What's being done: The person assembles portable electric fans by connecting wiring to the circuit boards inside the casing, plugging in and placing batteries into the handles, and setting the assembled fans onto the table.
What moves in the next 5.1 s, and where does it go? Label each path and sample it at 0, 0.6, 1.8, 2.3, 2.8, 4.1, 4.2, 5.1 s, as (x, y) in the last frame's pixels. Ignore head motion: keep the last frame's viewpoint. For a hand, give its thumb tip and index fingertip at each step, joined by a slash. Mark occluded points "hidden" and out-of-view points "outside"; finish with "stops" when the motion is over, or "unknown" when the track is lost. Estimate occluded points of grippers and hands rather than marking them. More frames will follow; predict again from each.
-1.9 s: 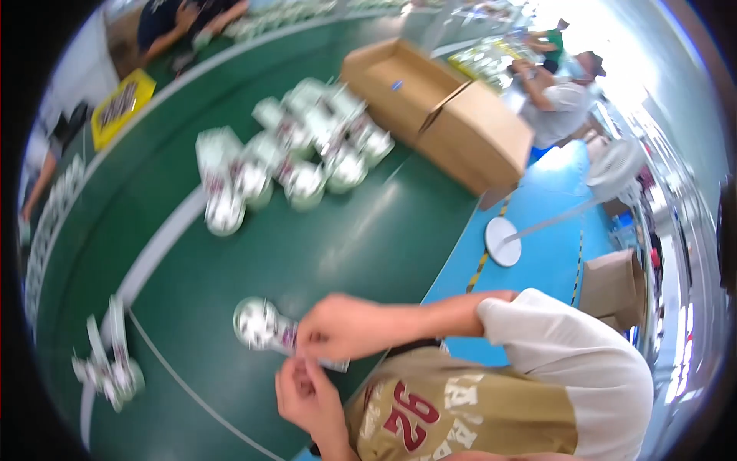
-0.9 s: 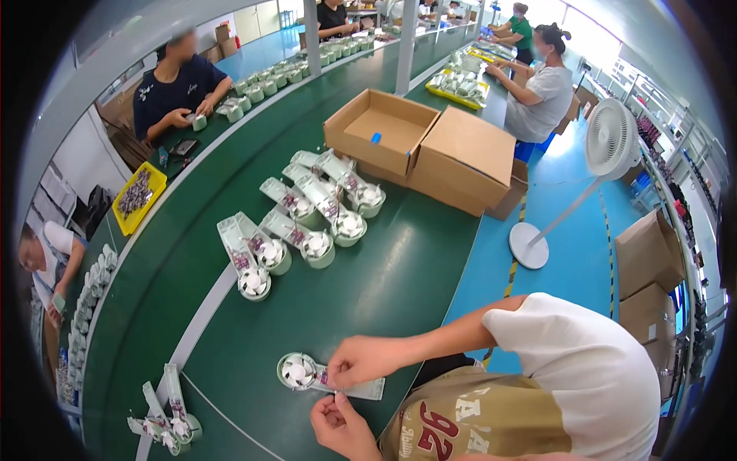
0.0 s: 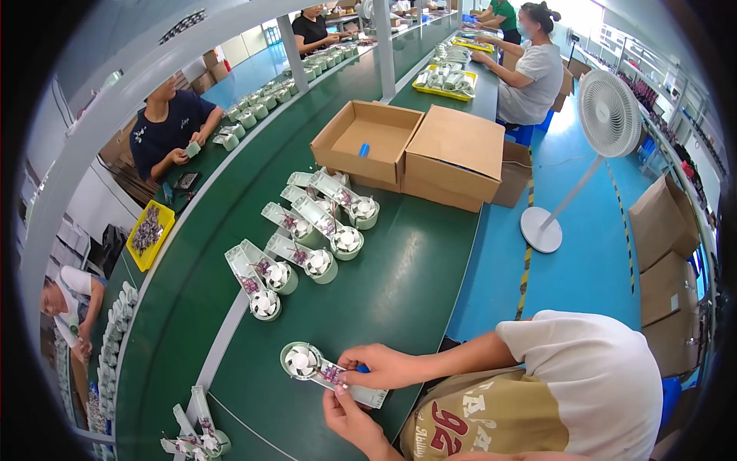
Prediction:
pale green handheld fan casing: (327, 372) (304, 309) (316, 276) (319, 271) (362, 218) (411, 227) (408, 229) (373, 230)
blue cylindrical battery: (362, 369) hidden (358, 282) (362, 282) hidden hidden hidden hidden
left hand: (337, 387)/(342, 378) (293, 352)/(309, 335) (293, 333)/(312, 302) (301, 329)/(323, 297) (335, 261)/(348, 249) (350, 230)/(363, 232) (348, 232)/(360, 232) (313, 257)/(328, 256)
right hand: (343, 380)/(342, 373) (319, 314)/(318, 317) (328, 281)/(330, 283) (331, 280)/(332, 282) (365, 234)/(356, 241) (391, 241)/(374, 227) (389, 242)/(372, 228) (359, 248)/(349, 246)

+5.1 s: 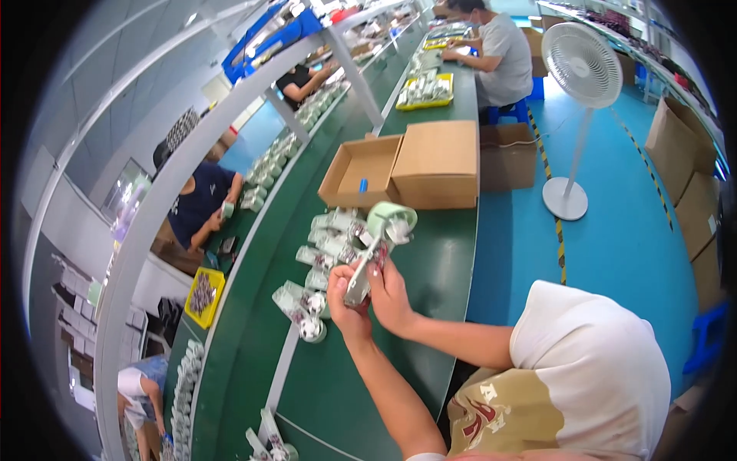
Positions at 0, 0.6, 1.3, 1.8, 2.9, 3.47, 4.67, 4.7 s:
pale green handheld fan casing: (377, 248) (336, 244) (317, 229) (337, 302) (373, 387) stops
blue cylindrical battery: hidden (372, 255) hidden hidden (403, 363) (403, 363) hidden hidden
left hand: (337, 280)/(350, 277) (329, 258)/(327, 253) (313, 235)/(307, 221) (338, 310)/(325, 300) (424, 412)/(427, 414) (397, 422)/(398, 419) (394, 398)/(386, 401) (399, 396)/(388, 399)
right hand: (372, 265)/(365, 265) (341, 235)/(343, 255) (323, 221)/(330, 236) (339, 297)/(346, 302) (409, 310)/(410, 308) (415, 326)/(410, 338) (385, 389)/(387, 392) (385, 389)/(388, 391)

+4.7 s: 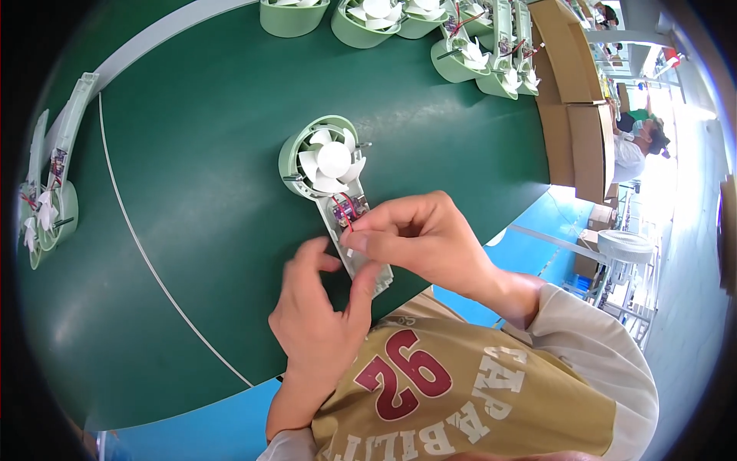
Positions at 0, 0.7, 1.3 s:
left hand: (348, 257)/(327, 245) (368, 249)/(356, 250) (368, 242)/(358, 248)
right hand: (357, 238)/(346, 237) (366, 212)/(362, 205) (377, 201)/(372, 193)

